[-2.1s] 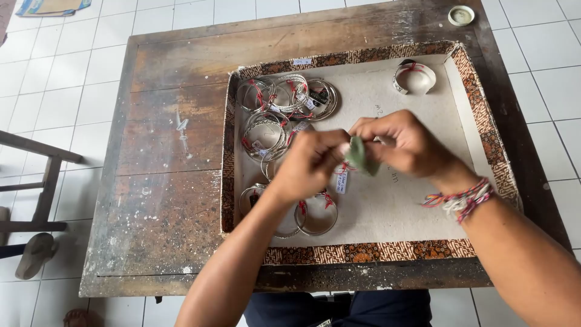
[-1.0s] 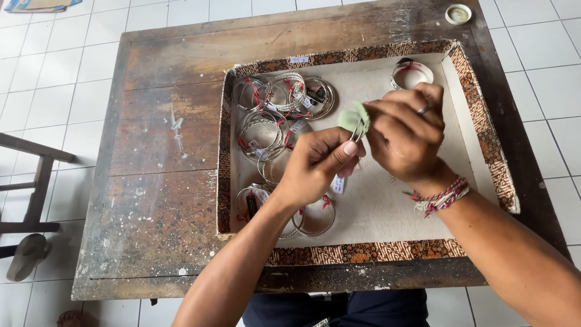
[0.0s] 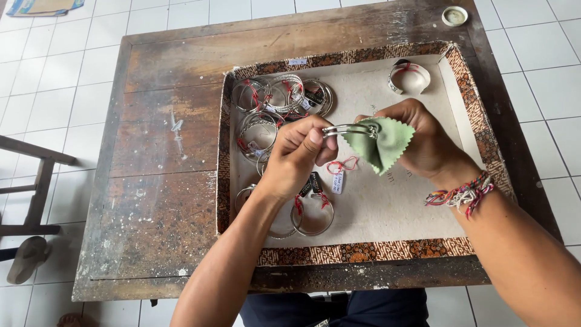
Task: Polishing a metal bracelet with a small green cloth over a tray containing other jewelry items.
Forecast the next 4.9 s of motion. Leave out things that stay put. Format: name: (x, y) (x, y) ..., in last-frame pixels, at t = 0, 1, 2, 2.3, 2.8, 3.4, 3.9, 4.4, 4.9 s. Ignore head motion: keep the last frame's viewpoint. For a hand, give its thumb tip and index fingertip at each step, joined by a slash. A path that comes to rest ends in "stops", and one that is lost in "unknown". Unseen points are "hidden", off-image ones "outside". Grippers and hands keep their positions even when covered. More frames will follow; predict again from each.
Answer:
small green polishing cloth: (383, 143) (384, 154) (365, 160) (363, 161) (364, 151) (376, 145) (377, 159) (370, 164) (368, 154)
silver multi-band cuff bracelet: (350, 131) (353, 141) (354, 157) (349, 155) (349, 150) (352, 146) (354, 152) (349, 154) (349, 145)
left hand: (319, 130)/(334, 145) (333, 139)/(347, 154) (357, 159)/(356, 167) (351, 155)/(347, 169) (349, 147)/(344, 167) (340, 153)/(353, 160) (348, 154)/(353, 171) (352, 153)/(351, 167) (337, 143)/(342, 159)
right hand: (371, 140)/(375, 149) (392, 147)/(386, 163) (360, 153)/(367, 171) (356, 154)/(359, 170) (356, 146)/(358, 158) (393, 109)/(377, 151) (369, 143)/(368, 157) (357, 151)/(366, 166) (361, 144)/(367, 164)

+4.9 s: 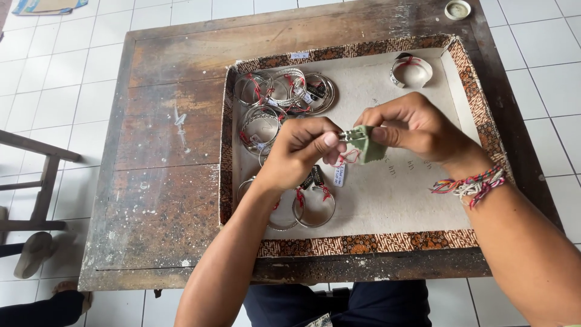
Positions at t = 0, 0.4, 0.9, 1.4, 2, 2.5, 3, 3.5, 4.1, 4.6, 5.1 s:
small green polishing cloth: (369, 145) (371, 145) (369, 155) (369, 144) (366, 152) (366, 153) (354, 136) (348, 119) (343, 125) (349, 110) (349, 108)
left hand: (339, 135)/(343, 151) (342, 137)/(344, 153) (357, 148)/(352, 164) (342, 138)/(343, 154) (350, 144)/(347, 159) (351, 144)/(348, 159) (339, 129)/(342, 146) (349, 136)/(359, 148) (347, 134)/(354, 151) (353, 142)/(355, 158) (350, 136)/(356, 157)
right hand: (362, 135)/(368, 155) (363, 132)/(371, 153) (358, 141)/(368, 157) (363, 133)/(370, 150) (360, 140)/(367, 156) (359, 142)/(363, 158) (345, 132)/(345, 137) (352, 112)/(348, 112) (349, 119)/(343, 123) (359, 103)/(356, 103) (363, 104)/(359, 108)

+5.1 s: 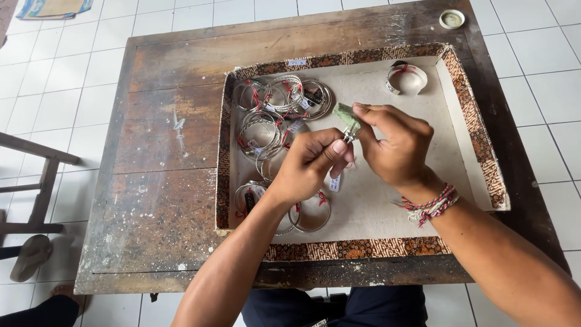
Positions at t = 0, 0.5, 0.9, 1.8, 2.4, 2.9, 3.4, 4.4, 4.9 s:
small green polishing cloth: (346, 115) (337, 131) (348, 117) (342, 124) (347, 123) (342, 131) (341, 129) (366, 148) (361, 158)
silver multi-band cuff bracelet: (350, 133) (340, 142) (347, 130) (344, 133) (348, 131) (339, 135) (341, 142) (350, 141) (345, 150)
left hand: (347, 142)/(353, 163) (338, 138)/(343, 161) (337, 136)/(344, 156) (340, 138)/(345, 158) (343, 140)/(349, 159) (341, 137)/(346, 157) (331, 127)/(342, 151) (334, 138)/(339, 157) (341, 141)/(338, 160)
right hand: (359, 111)/(356, 115) (350, 124)/(340, 127) (355, 110)/(357, 113) (353, 115)/(349, 116) (352, 112)/(355, 112) (351, 121)/(342, 125) (348, 122)/(346, 119) (372, 129)/(369, 144) (359, 141)/(360, 154)

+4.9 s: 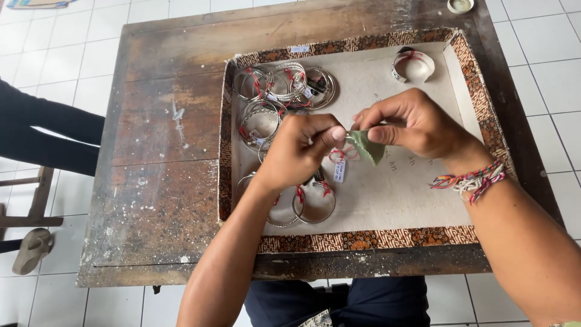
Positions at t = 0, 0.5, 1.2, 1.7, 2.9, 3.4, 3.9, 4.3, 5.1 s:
small green polishing cloth: (367, 146) (380, 125) (385, 140) (380, 148) (366, 136) (362, 109) (370, 100) (387, 77) (367, 134)
silver multi-band cuff bracelet: (350, 138) (357, 115) (355, 141) (354, 138) (338, 123) (361, 126) (357, 120) (344, 107) (334, 119)
left hand: (346, 128)/(343, 149) (334, 119)/(349, 123) (349, 143)/(343, 166) (344, 134)/(338, 157) (324, 120)/(328, 140) (353, 133)/(355, 147) (348, 130)/(342, 148) (325, 114)/(326, 135) (315, 108)/(327, 128)
right hand: (365, 129)/(365, 142) (392, 113)/(377, 112) (387, 118)/(398, 144) (376, 134)/(392, 155) (375, 135)/(368, 132) (365, 98)/(363, 108) (373, 86)/(374, 97) (405, 69)/(390, 58) (371, 121)/(365, 126)

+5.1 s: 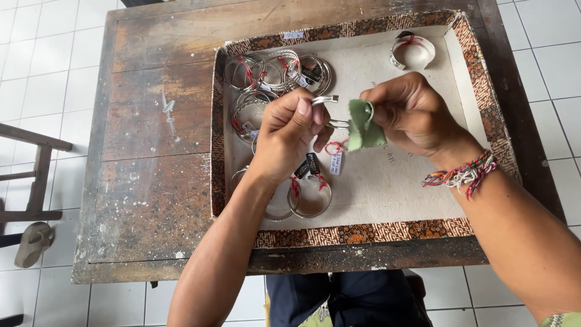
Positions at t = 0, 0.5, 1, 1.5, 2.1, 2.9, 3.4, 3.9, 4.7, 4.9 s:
small green polishing cloth: (364, 125) (368, 125) (360, 118) (369, 120) (364, 130) (364, 129) (363, 122) (374, 118) (367, 116) (366, 116)
silver multi-band cuff bracelet: (330, 110) (333, 111) (323, 108) (333, 108) (337, 119) (331, 121) (336, 120) (333, 108) (340, 99) (341, 99)
left hand: (309, 99)/(322, 120) (310, 102)/(321, 124) (301, 103)/(313, 127) (311, 103)/(335, 114) (324, 108)/(331, 130) (308, 105)/(318, 130) (321, 108)/(324, 132) (314, 105)/(329, 121) (318, 110)/(331, 134) (321, 110)/(328, 136)
right hand: (368, 111)/(362, 117) (371, 108)/(368, 119) (378, 111)/(365, 116) (385, 104)/(379, 119) (368, 113)/(370, 130) (368, 123)/(371, 132) (369, 112)/(369, 127) (386, 99)/(373, 113) (379, 102)/(367, 107) (380, 102)/(368, 105)

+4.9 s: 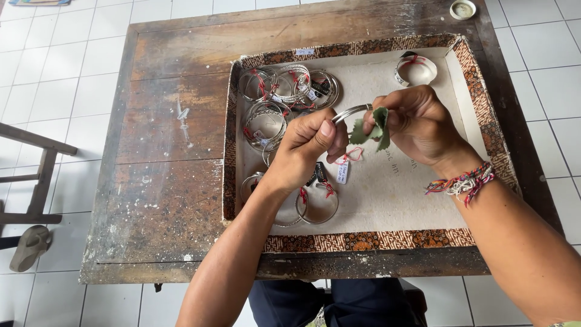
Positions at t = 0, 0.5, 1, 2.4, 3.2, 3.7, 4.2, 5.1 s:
small green polishing cloth: (373, 129) (358, 107) (358, 118) (354, 108) (389, 152) (376, 153) (371, 135) (375, 150)
silver multi-band cuff bracelet: (350, 113) (351, 117) (366, 124) (360, 120) (365, 148) (355, 144) (355, 136) (352, 143)
left hand: (332, 121)/(337, 147) (345, 133)/(354, 155) (363, 145)/(362, 164) (358, 134)/(347, 157) (351, 152)/(348, 171) (340, 137)/(335, 158) (340, 132)/(338, 149) (335, 136)/(332, 155)
right hand: (386, 116)/(375, 119) (362, 100)/(360, 95) (369, 102)/(371, 103) (375, 106)/(358, 100) (403, 140)/(392, 146) (390, 152)/(380, 146) (373, 139)/(375, 138) (380, 150)/(377, 153)

